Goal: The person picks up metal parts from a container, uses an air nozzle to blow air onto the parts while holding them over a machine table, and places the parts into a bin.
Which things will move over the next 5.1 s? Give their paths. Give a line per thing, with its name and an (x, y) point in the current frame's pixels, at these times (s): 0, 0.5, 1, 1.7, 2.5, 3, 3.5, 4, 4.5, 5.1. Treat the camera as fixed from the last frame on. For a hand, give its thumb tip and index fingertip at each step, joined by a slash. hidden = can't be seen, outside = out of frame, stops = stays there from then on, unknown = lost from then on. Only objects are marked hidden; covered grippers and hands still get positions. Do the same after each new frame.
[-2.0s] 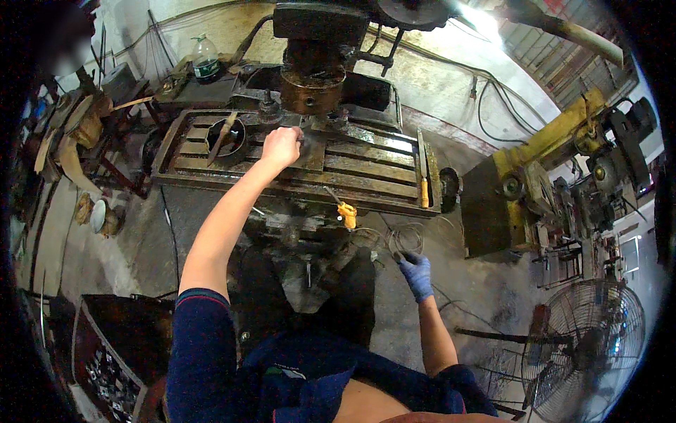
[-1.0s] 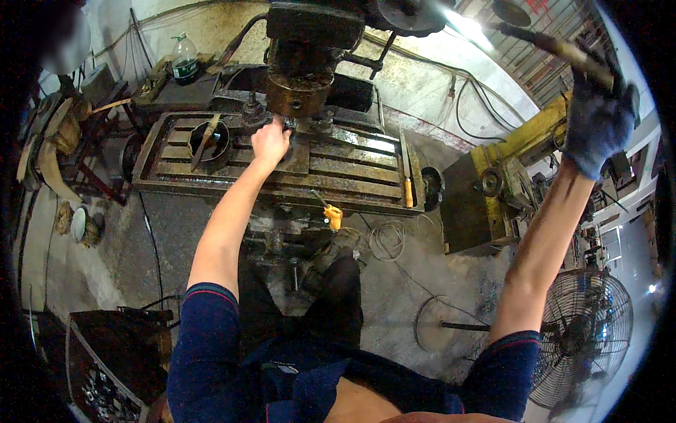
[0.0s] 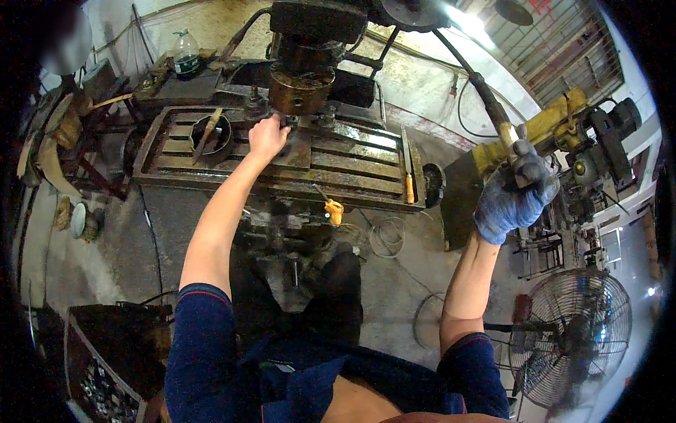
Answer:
yellow air blow gun: (334, 209) (334, 209) (334, 209) (334, 209) (334, 209) (334, 209) (334, 209) (345, 200) (378, 184) (359, 208)
long machine feed lever: (492, 106) (483, 112) (472, 109) (478, 103) (496, 96) (526, 71) (554, 36) stops
small metal block: (289, 123) (223, 145) (55, 316) hidden hidden hidden hidden hidden hidden hidden
left hand: (288, 129)/(279, 126) (218, 169)/(217, 157) (64, 319)/(57, 309) (96, 356)/(92, 353) (99, 359)/(88, 347) (94, 357)/(90, 353) (82, 361)/(75, 355) (66, 331)/(63, 333) (121, 348)/(114, 335) (96, 324)/(96, 323)
right hand: (555, 181)/(524, 177) (534, 183)/(505, 180) (505, 171)/(496, 160) (496, 148)/(499, 142) (547, 169)/(530, 145) (576, 98)/(579, 92) (370, 205)/(369, 200) (332, 214)/(335, 211) (362, 196)/(375, 179) (350, 230)/(356, 203)

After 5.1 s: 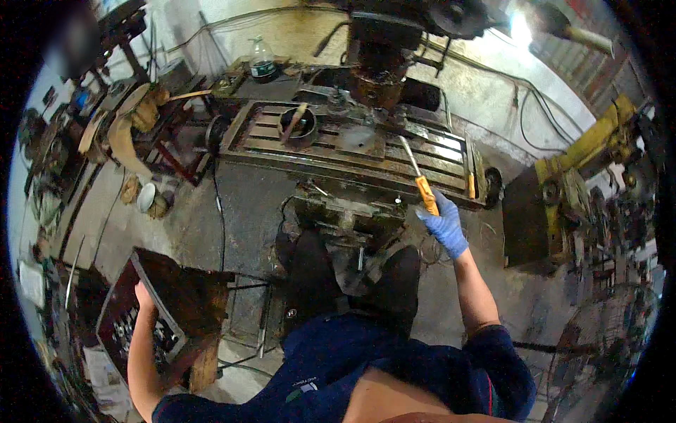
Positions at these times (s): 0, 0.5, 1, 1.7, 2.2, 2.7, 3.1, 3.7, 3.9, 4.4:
yellow air blow gun: (425, 190) (397, 170) (390, 149) (416, 202) (423, 166) (401, 199) stops
long machine feed lever: (555, 26) (555, 26) (555, 26) (555, 26) (555, 26) (555, 26) (555, 26) (525, 85) (527, 88) (531, 84)
small metal block: hidden hidden hidden (359, 158) (361, 135) (367, 123) stops
left hand: (153, 278)/(153, 278) (145, 278)/(153, 276) (146, 291)/(144, 291) (355, 153)/(350, 154) (360, 139)/(359, 133) (366, 129)/(366, 122) (362, 126)/(353, 119) stops
right hand: (416, 210)/(422, 189) (398, 188)/(409, 188) (392, 166)/(403, 169) (415, 222)/(430, 222) (415, 182)/(417, 177) (404, 211)/(410, 207) (540, 122)/(541, 113) (589, 151)/(569, 137) (586, 150)/(566, 137) (589, 134)/(568, 122)

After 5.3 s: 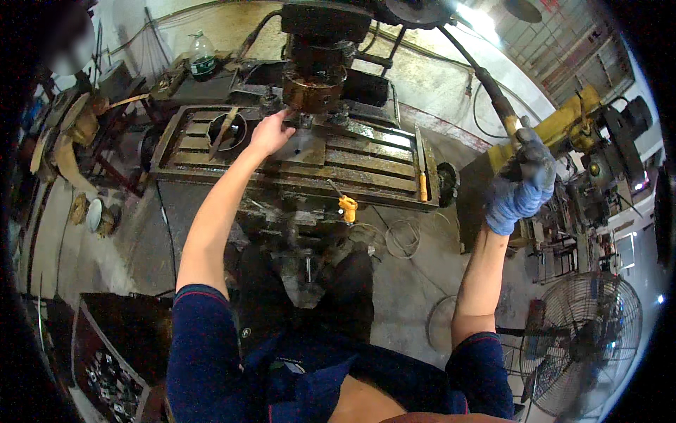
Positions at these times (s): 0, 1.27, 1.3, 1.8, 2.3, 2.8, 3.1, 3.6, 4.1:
long machine feed lever: (497, 99) (501, 94) (501, 94) (502, 95) (505, 98) (501, 102) (497, 107) (485, 109) (477, 113)
wooden-handled oil brush: (223, 132) (229, 135) (229, 135) (208, 146) (213, 141) (288, 122) (290, 126) (242, 131) (227, 130)
left hand: (293, 130)/(288, 116) (220, 152)/(221, 146) (221, 152)/(222, 147) (187, 151)/(191, 153) (188, 150)/(196, 155) (277, 124)/(280, 125) (280, 131)/(282, 133) (227, 139)/(232, 136) (217, 150)/(214, 139)
right hand: (546, 165)/(526, 147) (548, 163)/(531, 144) (548, 162)/(531, 144) (549, 161)/(529, 146) (549, 159)/(530, 146) (547, 164)/(526, 159) (545, 169)/(520, 166) (527, 173)/(504, 175) (512, 180)/(489, 182)

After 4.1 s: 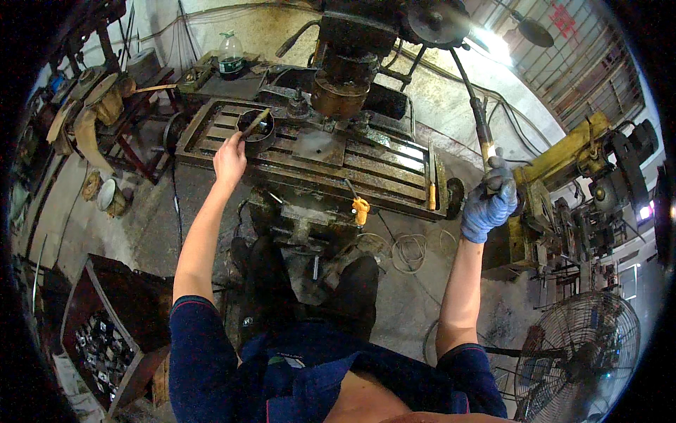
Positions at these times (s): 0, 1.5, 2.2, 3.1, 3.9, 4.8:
yellow air blow gun: (360, 208) (360, 208) (360, 208) (395, 195) (357, 233) (376, 204)
long machine feed lever: (480, 122) (534, 83) (546, 55) stops
small metal block: hidden hidden hidden (69, 96) (301, 183) (310, 142)
left hand: (241, 142)/(239, 132) (91, 320)/(85, 308) (113, 330)/(103, 315) (53, 103)/(62, 88) (299, 175)/(296, 175) (312, 147)/(312, 141)
right hand: (510, 183)/(490, 186) (559, 125)/(561, 114) (444, 214)/(436, 210) (378, 204)/(386, 201) (361, 254)/(377, 247) (377, 223)/(388, 226)

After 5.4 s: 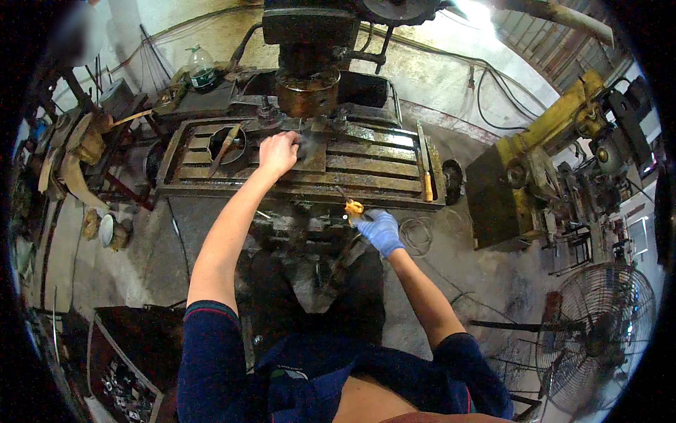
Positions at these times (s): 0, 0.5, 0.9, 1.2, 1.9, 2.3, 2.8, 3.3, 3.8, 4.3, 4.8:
long machine feed lever: (544, 11) (544, 11) (539, 35) (494, 83) (482, 102) (484, 101) (481, 106) (488, 107) (506, 104) (523, 67) (545, 26)
small metal block: (298, 140) (308, 127) (309, 126) (307, 126) (239, 165) hidden hidden hidden hidden hidden hidden
small metal block: hidden hidden hidden hidden hidden hidden hidden hidden (114, 163) (287, 215) (247, 210)
left hand: (296, 146)/(295, 139) (305, 133)/(294, 125) (308, 131)/(295, 124) (306, 132)/(294, 126) (245, 182)/(246, 164) (82, 326)/(76, 314) (119, 363)/(116, 358) (109, 353)/(99, 348) (102, 158)/(109, 155) (279, 204)/(289, 203) (236, 206)/(241, 206)
right hand: (355, 220)/(366, 217) (460, 183)/(461, 183) (631, 104)/(608, 70) (569, 165)/(543, 161) (525, 153)/(512, 143) (508, 143)/(508, 138) (505, 154)/(500, 147) (530, 172)/(508, 159) (551, 165)/(526, 149) (574, 99)/(567, 87) (396, 205)/(395, 207)

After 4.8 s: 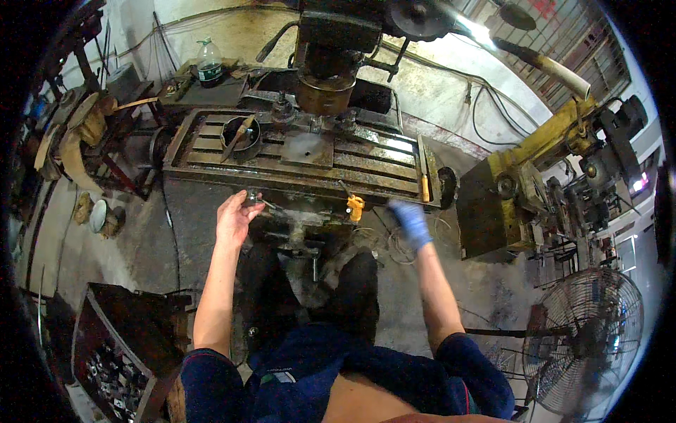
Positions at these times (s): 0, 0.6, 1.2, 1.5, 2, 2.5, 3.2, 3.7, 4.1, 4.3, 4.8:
yellow air blow gun: (355, 205) (386, 189) (333, 146) (354, 200) (363, 187) (351, 206) stops
long machine feed lever: (531, 58) (531, 58) (531, 58) (531, 58) (531, 58) (531, 58) (512, 65) (482, 92) (484, 95) (487, 97) (493, 97)
small metal block: (252, 198) (242, 207) (243, 211) (282, 194) (307, 139) (312, 127) (308, 123) (312, 125) (307, 125) hidden hidden
left hand: (242, 193)/(247, 194) (231, 198)/(237, 202) (237, 198)/(240, 205) (279, 183)/(280, 187) (305, 144)/(306, 137) (310, 135)/(311, 128) (308, 130)/(296, 125) (312, 130)/(300, 122) (301, 130)/(293, 120) (242, 133)/(232, 122) (222, 146)/(224, 145)
right hand: (392, 203)/(390, 205) (371, 201)/(380, 189) (334, 158)/(350, 162) (354, 219)/(367, 221) (355, 197)/(358, 191) (377, 220)/(384, 218) (585, 110)/(574, 86) (543, 161)/(522, 145) (535, 158)/(517, 142) (539, 161)/(519, 145) (542, 158)/(523, 143)

